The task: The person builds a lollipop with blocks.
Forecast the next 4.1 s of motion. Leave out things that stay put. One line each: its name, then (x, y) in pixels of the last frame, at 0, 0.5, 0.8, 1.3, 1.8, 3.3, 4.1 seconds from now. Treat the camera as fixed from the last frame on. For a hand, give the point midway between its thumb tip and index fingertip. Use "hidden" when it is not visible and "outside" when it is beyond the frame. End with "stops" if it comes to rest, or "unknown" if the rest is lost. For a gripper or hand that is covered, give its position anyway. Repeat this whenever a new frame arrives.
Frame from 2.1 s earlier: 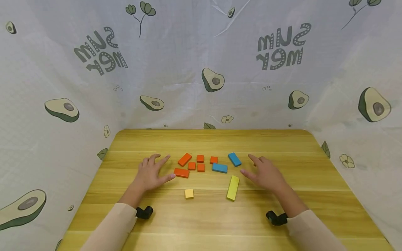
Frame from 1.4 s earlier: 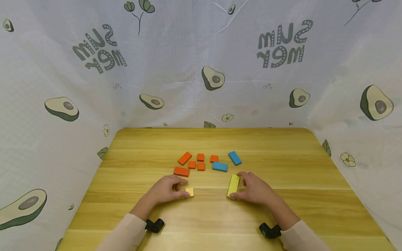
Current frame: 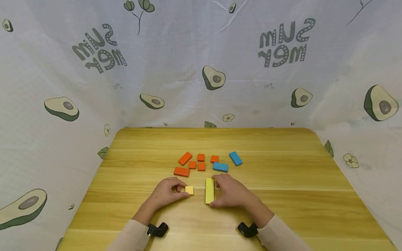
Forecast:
small yellow square block: (190, 190) (190, 190) (190, 190) (190, 189) (195, 183) (207, 177) (207, 177)
left hand: (195, 193) (196, 193) (195, 192) (196, 191) (201, 185) (212, 177) (212, 177)

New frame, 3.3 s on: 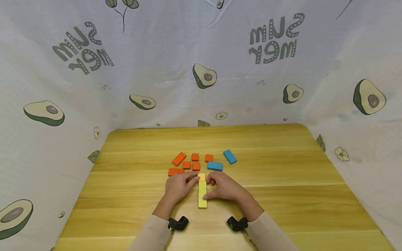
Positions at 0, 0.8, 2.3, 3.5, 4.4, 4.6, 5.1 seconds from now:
blue rectangular block: (215, 166) (215, 166) (215, 166) (214, 165) (207, 168) (204, 171) (203, 171)
left hand: (206, 176) (206, 177) (211, 185) (215, 185) stops

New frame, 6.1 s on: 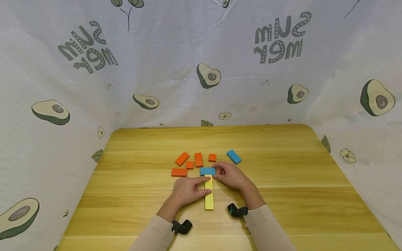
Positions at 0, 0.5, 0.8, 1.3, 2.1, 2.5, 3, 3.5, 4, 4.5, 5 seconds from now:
small orange square block: (212, 158) (212, 158) (212, 158) (212, 158) (212, 158) (212, 158) (211, 157) (209, 160) (206, 162) stops
right hand: (220, 174) (220, 174) (220, 174) (220, 174) (221, 168) (221, 158) (221, 158) (219, 160) (215, 163) (213, 164) (213, 165)

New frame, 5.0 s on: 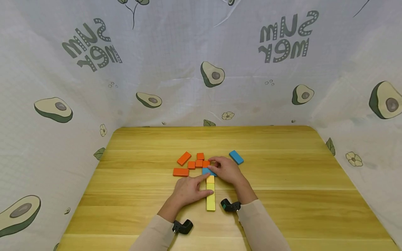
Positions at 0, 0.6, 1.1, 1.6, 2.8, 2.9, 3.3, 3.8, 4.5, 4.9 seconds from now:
left hand: (219, 184) (220, 183) (220, 182) (220, 183) (219, 183) (219, 183) (214, 172) (199, 165) stops
right hand: (215, 165) (216, 164) (216, 164) (216, 165) (224, 173) stops

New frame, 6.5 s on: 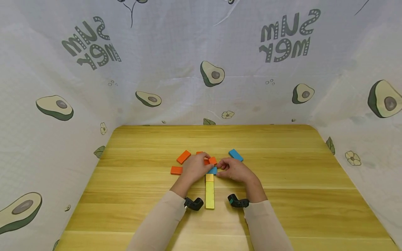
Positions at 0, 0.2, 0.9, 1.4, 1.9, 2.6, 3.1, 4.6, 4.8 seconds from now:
blue rectangular block: (236, 155) (236, 155) (236, 155) (236, 155) (236, 155) (236, 155) (236, 155) (225, 160) (222, 160)
left hand: (220, 162) (220, 162) (221, 163) (217, 162) (212, 165) (219, 183) stops
right hand: (225, 173) (225, 173) (225, 174) (224, 174) (222, 166) (221, 165) (226, 161) (232, 161) (230, 162)

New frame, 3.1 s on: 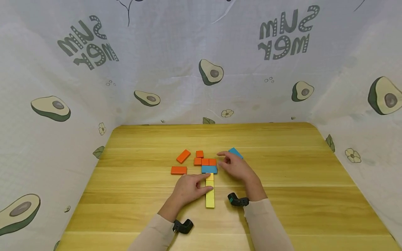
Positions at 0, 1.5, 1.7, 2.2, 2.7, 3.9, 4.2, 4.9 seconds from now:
blue rectangular block: (236, 153) (224, 158) (222, 159) stops
orange rectangular block: (179, 170) (179, 170) (179, 170) (179, 170) (179, 170) (180, 171) (180, 171) (184, 178)
left hand: (219, 182) (219, 183) (219, 182) (219, 182) (219, 182) (199, 172) (184, 169) (189, 174)

